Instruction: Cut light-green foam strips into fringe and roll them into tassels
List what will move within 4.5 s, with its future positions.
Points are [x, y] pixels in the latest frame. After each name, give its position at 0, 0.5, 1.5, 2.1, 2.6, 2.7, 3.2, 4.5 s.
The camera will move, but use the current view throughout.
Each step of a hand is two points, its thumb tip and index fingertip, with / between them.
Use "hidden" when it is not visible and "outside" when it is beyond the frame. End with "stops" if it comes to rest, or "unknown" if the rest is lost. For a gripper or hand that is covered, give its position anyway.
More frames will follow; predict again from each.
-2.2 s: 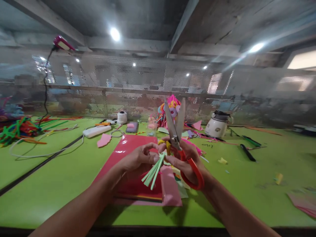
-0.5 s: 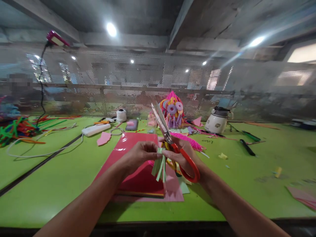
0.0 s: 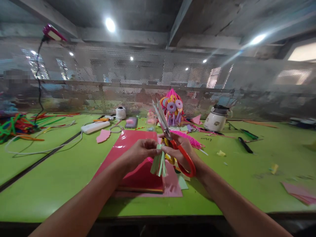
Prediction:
light-green fringed foam strip: [159, 161] [159, 163] [159, 164] [161, 160] [162, 160] [162, 160] [164, 159] [164, 156]
left hand: [164, 151]/[162, 152] [165, 154]/[163, 155] [167, 159]/[163, 160] [170, 164]/[164, 166] [169, 166]/[163, 168] [169, 166]/[164, 166] [168, 171]/[164, 168] [169, 170]/[162, 167]

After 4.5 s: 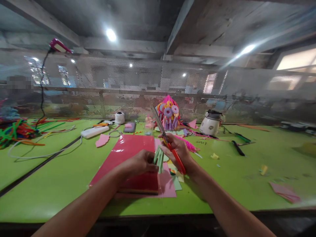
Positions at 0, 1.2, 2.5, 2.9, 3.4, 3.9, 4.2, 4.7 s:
light-green fringed foam strip: [159, 159] [143, 142] [131, 131] stops
red-handled scissors: [168, 144] [165, 144] [158, 152] [159, 155] [159, 155] [158, 154] [158, 154] [160, 156]
left hand: [163, 172]/[157, 169] [141, 136]/[139, 137] [128, 126]/[126, 129] stops
right hand: [160, 148]/[158, 138] [156, 148]/[155, 141] [153, 156]/[159, 163] [154, 159]/[159, 165] [153, 158]/[157, 165] [154, 156]/[156, 163] [153, 158]/[156, 164] [153, 160]/[158, 166]

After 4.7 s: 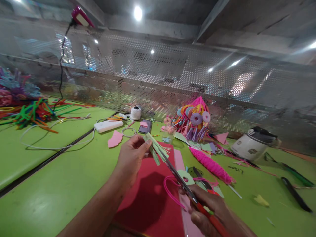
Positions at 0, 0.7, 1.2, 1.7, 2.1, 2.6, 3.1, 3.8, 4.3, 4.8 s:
light-green fringed foam strip: [157, 147] [157, 148] [156, 149] [156, 150] [156, 151] [158, 151] [158, 151] [159, 153] [163, 156] [163, 157]
left hand: [155, 140]/[152, 142] [154, 140]/[151, 142] [153, 140]/[149, 144] [153, 141]/[150, 144] [154, 142]/[150, 146] [154, 143]/[152, 145] [155, 142]/[152, 146] [155, 140]/[154, 146] [157, 143]/[160, 148] [157, 142]/[159, 145]
right hand: [188, 211]/[187, 210] [186, 211]/[184, 204] [186, 211]/[189, 210] [187, 212]/[192, 212] [186, 211]/[192, 213] [184, 208]/[186, 207] [185, 206]/[188, 208] [183, 207]/[192, 211] [184, 209]/[184, 204] [184, 208]/[188, 208]

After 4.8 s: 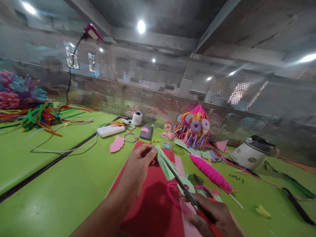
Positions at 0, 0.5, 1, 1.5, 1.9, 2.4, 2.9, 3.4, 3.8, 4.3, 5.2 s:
light-green fringed foam strip: [165, 163] [165, 163] [168, 166] [168, 167] [169, 167] [158, 158] [160, 164] [171, 187] [174, 186] [176, 185] [187, 211]
red-handled scissors: [194, 204] [192, 204] [193, 205] [193, 205] [193, 205] [189, 204] [186, 196] [180, 198] [179, 201] [176, 201] outside
left hand: [159, 148]/[161, 151] [158, 149]/[160, 153] [160, 152]/[162, 155] [161, 151]/[161, 155] [160, 152]/[162, 156] [154, 146]/[153, 149] [159, 151]/[156, 151] [175, 174]/[173, 172] [177, 175]/[174, 172] [177, 173]/[171, 172] [184, 184]/[186, 189]
right hand: [185, 215]/[189, 215] [183, 214]/[181, 204] [185, 214]/[178, 195] [184, 211]/[177, 192] [184, 210]/[180, 205] [184, 217]/[185, 220] [185, 197]/[184, 195] [179, 195]/[177, 185] [180, 196]/[177, 188] [179, 202]/[180, 203] [191, 200]/[191, 207]

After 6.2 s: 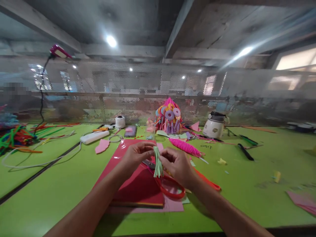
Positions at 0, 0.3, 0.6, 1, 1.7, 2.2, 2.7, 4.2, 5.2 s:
left hand: [156, 153]/[156, 147] [157, 153]/[156, 148] [158, 152]/[152, 149] [158, 151]/[151, 151] [156, 150]/[155, 151] [156, 149]/[157, 152] [156, 150]/[157, 153] [153, 152]/[152, 155] [158, 156]/[158, 153]

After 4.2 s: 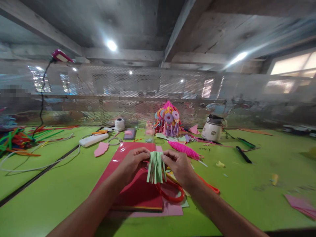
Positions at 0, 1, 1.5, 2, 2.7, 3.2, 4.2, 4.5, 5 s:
light-green fringed foam strip: [157, 167] [157, 171] [154, 176] [156, 174] [157, 177] [159, 174] [163, 168] [164, 166] [168, 159]
left hand: [152, 155]/[151, 158] [157, 158]/[157, 156] [160, 162]/[158, 153] [157, 162]/[154, 160] [160, 170]/[159, 159] [159, 173]/[160, 159] [165, 180]/[169, 173] [166, 183]/[172, 171] [165, 189]/[166, 178]
right hand: [160, 155]/[160, 162] [159, 159]/[158, 163] [157, 161]/[157, 164] [157, 161]/[157, 163] [155, 162]/[158, 167] [156, 159]/[159, 164] [162, 153]/[164, 155] [164, 152]/[166, 154] [169, 147]/[171, 149]

